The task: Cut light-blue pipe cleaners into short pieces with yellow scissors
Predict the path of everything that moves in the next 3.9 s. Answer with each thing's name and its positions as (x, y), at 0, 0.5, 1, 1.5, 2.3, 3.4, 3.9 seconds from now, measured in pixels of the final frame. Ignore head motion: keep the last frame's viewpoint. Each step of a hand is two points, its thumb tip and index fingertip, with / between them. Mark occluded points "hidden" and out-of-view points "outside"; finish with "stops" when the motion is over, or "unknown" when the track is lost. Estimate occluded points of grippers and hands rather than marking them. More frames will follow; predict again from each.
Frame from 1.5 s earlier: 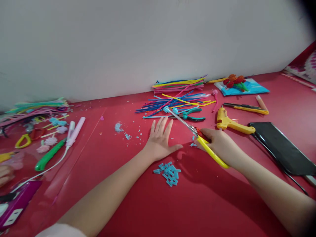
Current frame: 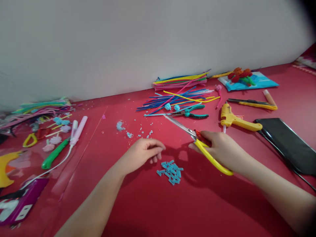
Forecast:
yellow-handled scissors: (198, 140) (196, 150) (192, 153) (190, 149) (188, 153) stops
short light-blue pipe cleaner piece: (172, 162) (185, 154) (169, 144) (153, 135) (153, 133) (151, 133) (150, 132)
left hand: (162, 150)/(165, 152) (185, 158)/(181, 153) (182, 160)/(186, 161) (160, 139)/(163, 139) (156, 138)/(157, 137) stops
right hand: (195, 146)/(204, 148) (188, 156)/(193, 158) (186, 158)/(194, 159) (189, 156)/(194, 149) (189, 158)/(195, 153) stops

